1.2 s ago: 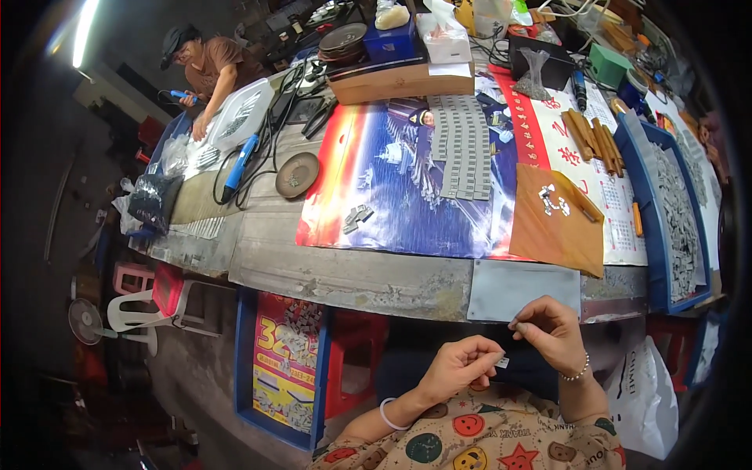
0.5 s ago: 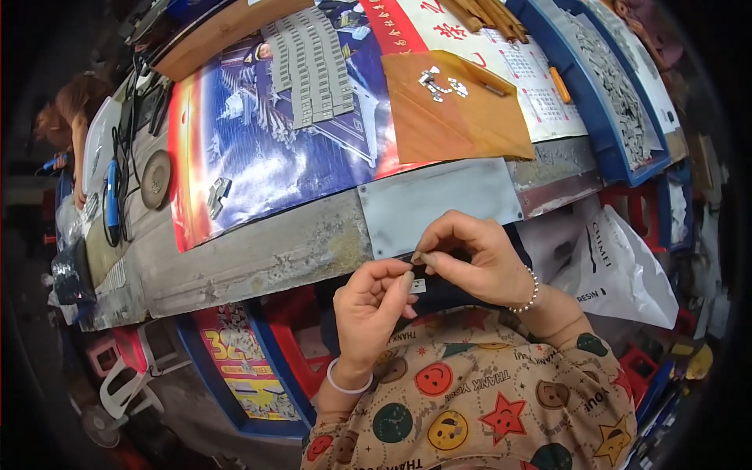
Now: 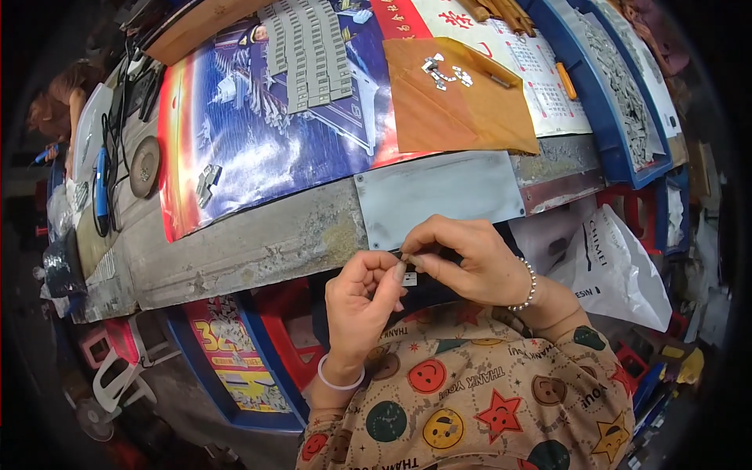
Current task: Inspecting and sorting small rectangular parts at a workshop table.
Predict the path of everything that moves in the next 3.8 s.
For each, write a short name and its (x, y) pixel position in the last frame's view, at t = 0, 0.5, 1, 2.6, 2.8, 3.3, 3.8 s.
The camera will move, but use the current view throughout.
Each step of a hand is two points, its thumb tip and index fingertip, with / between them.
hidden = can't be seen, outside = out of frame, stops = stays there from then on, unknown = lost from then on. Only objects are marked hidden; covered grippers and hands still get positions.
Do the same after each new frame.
small grey rectangular part: (409, 280) (412, 286) (409, 279) (422, 291) (424, 290) (415, 275) (411, 269)
tiny metal insert: (402, 260) (402, 262) hidden (417, 271) (419, 271) (423, 265) hidden
left hand: (399, 268)/(398, 266) (398, 269)/(398, 268) (393, 267)/(392, 263) (410, 275)/(411, 272) (413, 277)/(413, 271) (401, 272)/(401, 254) (402, 272)/(392, 249)
right hand: (420, 261)/(413, 250) (414, 252)/(409, 245) (408, 258)/(406, 253) (424, 266)/(427, 265) stops

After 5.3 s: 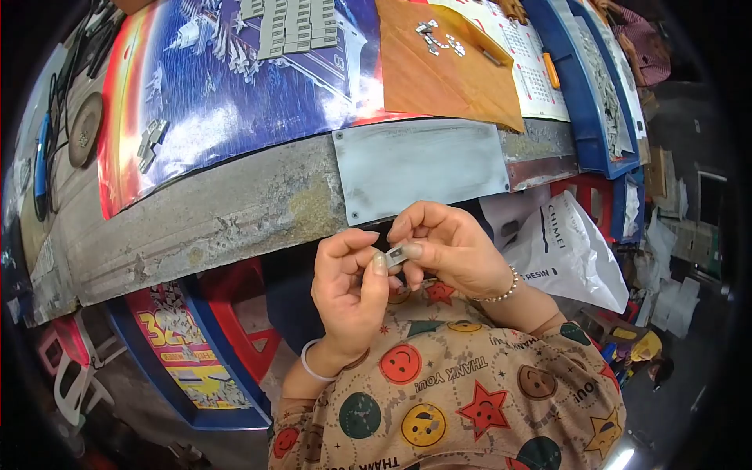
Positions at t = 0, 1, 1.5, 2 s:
left hand: (378, 258)/(364, 235) (384, 264)/(373, 232) (379, 266)/(367, 235) (385, 277)/(384, 253)
right hand: (406, 251)/(396, 238) (417, 267)/(409, 248) (410, 278)/(408, 256) (415, 274)/(413, 256)

